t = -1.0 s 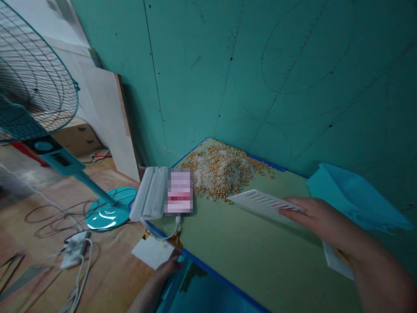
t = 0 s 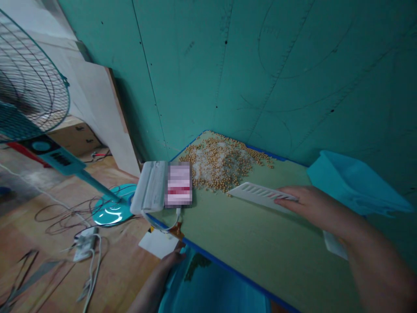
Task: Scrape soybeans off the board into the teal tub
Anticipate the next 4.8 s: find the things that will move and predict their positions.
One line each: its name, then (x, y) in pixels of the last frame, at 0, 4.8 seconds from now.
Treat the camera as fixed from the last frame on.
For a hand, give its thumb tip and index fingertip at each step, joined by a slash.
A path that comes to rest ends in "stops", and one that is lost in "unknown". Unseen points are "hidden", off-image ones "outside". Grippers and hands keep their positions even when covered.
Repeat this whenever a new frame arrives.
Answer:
teal plastic tub: (212, 289) outside

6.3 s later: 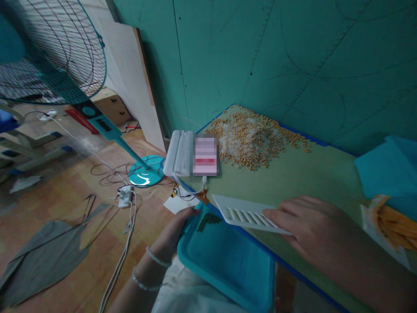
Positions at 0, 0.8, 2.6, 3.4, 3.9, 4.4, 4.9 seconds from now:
white slotted plastic scraper: (249, 216) (249, 234) hidden (253, 229) (251, 234) (288, 173) (281, 175)
teal plastic tub: (226, 259) (225, 263) (221, 253) (232, 256) (228, 255) (234, 252) (236, 255)
left hand: (201, 209)/(208, 204) (196, 213)/(203, 215) (200, 231)/(202, 225) (201, 225)/(208, 224) (200, 222)/(210, 223) (204, 222)/(209, 224) (206, 224)/(216, 220)
right hand: (287, 223)/(272, 227) (293, 239)/(273, 238) unknown

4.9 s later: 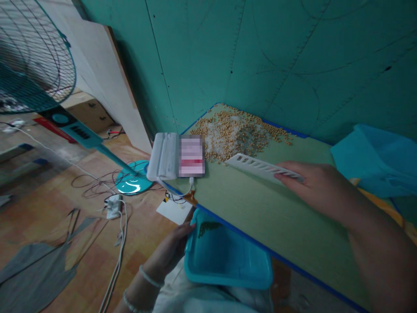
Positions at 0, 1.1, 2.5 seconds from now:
white slotted plastic scraper: (264, 170) (262, 170) (248, 212)
right hand: (281, 174)/(272, 171) (279, 176)/(269, 171) (281, 222)/(259, 220)

